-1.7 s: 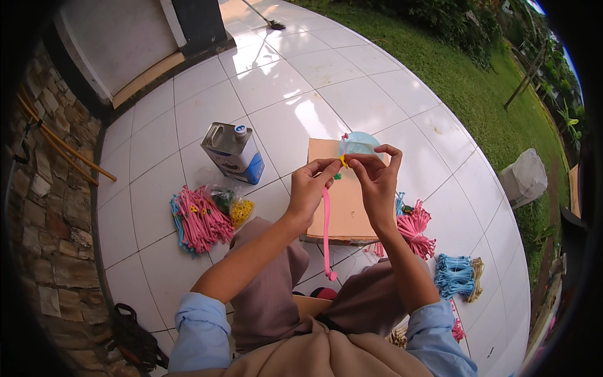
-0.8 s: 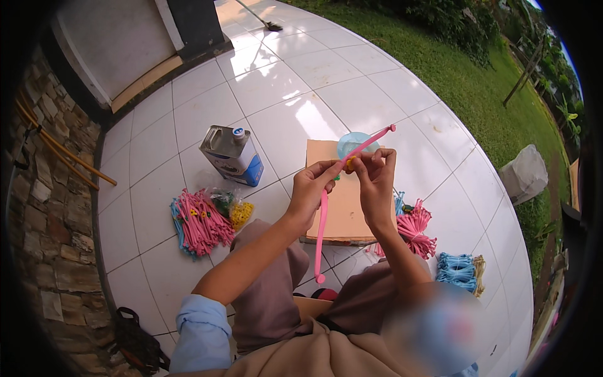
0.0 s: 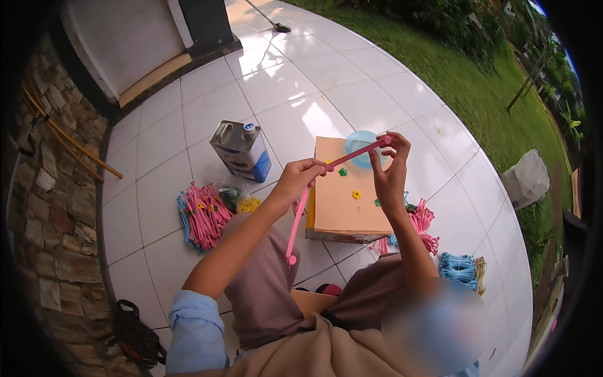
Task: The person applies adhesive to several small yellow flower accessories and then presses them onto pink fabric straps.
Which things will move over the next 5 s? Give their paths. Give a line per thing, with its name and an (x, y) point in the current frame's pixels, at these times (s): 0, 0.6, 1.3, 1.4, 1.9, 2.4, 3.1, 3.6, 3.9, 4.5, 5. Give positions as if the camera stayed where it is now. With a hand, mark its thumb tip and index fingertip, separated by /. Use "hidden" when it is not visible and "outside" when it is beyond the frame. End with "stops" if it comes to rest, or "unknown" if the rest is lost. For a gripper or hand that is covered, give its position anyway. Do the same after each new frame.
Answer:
pink strap: (314, 176) (323, 185) (321, 167) (324, 166) (328, 166) (330, 165) (331, 165) (331, 164) (331, 164) (332, 165) (337, 163)
left hand: (323, 168)/(329, 168) (341, 183)/(339, 182) (327, 158)/(325, 159) (331, 159)/(330, 161) (336, 161)/(336, 161) (338, 161)/(337, 162) (338, 160)/(337, 161) (338, 159)/(336, 161) (338, 159)/(337, 161) (340, 159)/(339, 162) (343, 159)/(344, 162)
right hand: (376, 148)/(390, 131) (358, 170)/(358, 157) (367, 172)/(370, 161) (364, 173)/(367, 162) (363, 175)/(365, 164) (365, 176)/(366, 157) (373, 168)/(378, 161) (364, 179)/(367, 162) (364, 179)/(367, 164) (372, 166)/(373, 150) (361, 171)/(353, 158)

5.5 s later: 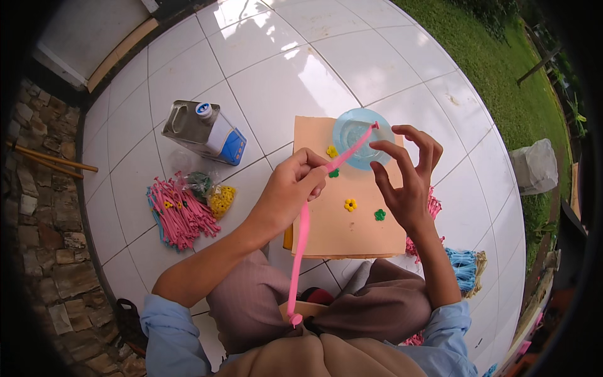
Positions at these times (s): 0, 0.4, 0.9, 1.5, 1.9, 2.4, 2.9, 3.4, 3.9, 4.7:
pink strap: (316, 178) (316, 176) (318, 177) (321, 177) (320, 175) (321, 172) (322, 172) (308, 187) (325, 197) (329, 195)
left hand: (325, 168)/(327, 170) (326, 170)/(327, 171) (326, 174)/(326, 173) (328, 174)/(330, 174) (328, 172)/(329, 173) (332, 164)/(334, 166) (333, 164)/(335, 166) (318, 177)/(323, 177) (327, 195)/(329, 186) (323, 192)/(326, 184)
right hand: (375, 166)/(377, 147) (365, 176)/(373, 152) (362, 175)/(365, 155) (362, 175)/(358, 159) (364, 171)/(359, 156) (367, 179)/(354, 167) (364, 183)/(354, 172) (392, 165)/(400, 143) (375, 182)/(382, 166) (357, 205)/(354, 197)

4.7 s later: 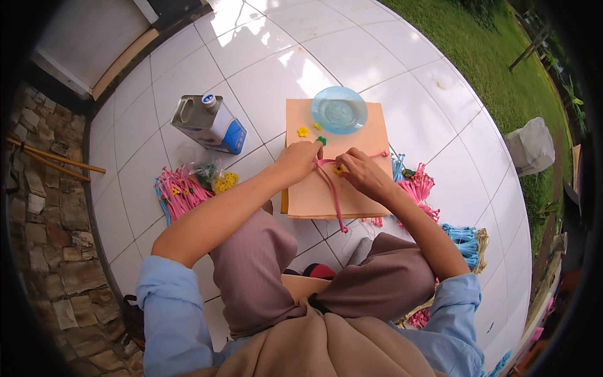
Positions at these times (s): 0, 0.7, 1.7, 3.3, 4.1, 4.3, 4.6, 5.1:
pink strap: (318, 163) (191, 129) (262, 162) stops
small yellow flower: (338, 170) (296, 135) (244, 132) (322, 115) (328, 112) (328, 113) (325, 110) (323, 110)
left hand: (313, 164)/(316, 157) (207, 116)/(203, 101) (243, 133)/(242, 127) (318, 115)/(317, 116) (324, 115)/(325, 115) (324, 115)/(325, 116) (318, 111)/(320, 113) (318, 112)/(320, 112)
right hand: (344, 173)/(340, 165) (308, 131)/(323, 113) (253, 133)/(265, 124) (336, 143)/(339, 129) (341, 127)/(337, 114) (343, 126)/(338, 113) (346, 125)/(337, 108) (344, 129)/(332, 111)

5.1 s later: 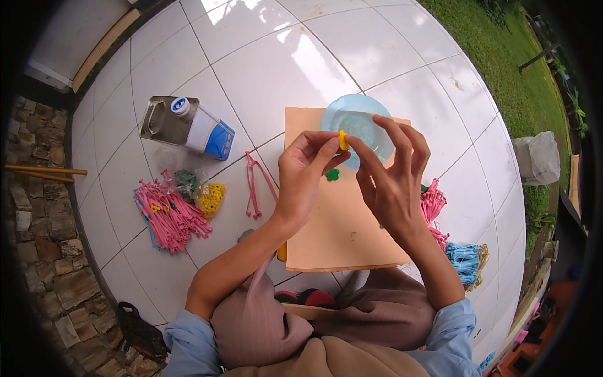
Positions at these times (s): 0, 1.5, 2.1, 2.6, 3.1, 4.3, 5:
small yellow flower: (343, 140) (334, 184) (334, 184) (334, 184) (334, 184) (334, 184) hidden
pair of pink straps: hidden (401, 280) (376, 212) (385, 214) (490, 235) (273, 245) (324, 278)
left hand: (334, 140)/(337, 137) (331, 186)/(307, 194) (383, 241)/(384, 230) (390, 227)/(385, 218) (468, 256)/(501, 242) (262, 258)/(291, 266) (316, 252)/(335, 259)
right hand: (367, 164)/(356, 142) (444, 182)/(454, 177) (394, 235)/(398, 226) (393, 234)/(408, 223) (503, 270)/(523, 252) (355, 267)/(357, 177) (440, 282)/(436, 174)

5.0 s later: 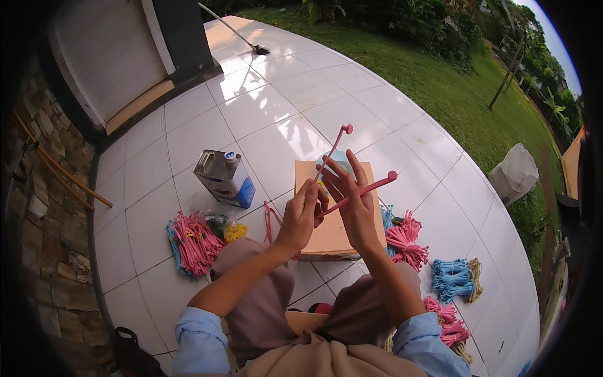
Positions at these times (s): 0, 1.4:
pair of pink straps: (318, 205) (397, 209)
left hand: (312, 184)/(322, 199) (352, 205)/(357, 199)
right hand: (355, 171)/(350, 149) (410, 186)/(411, 183)

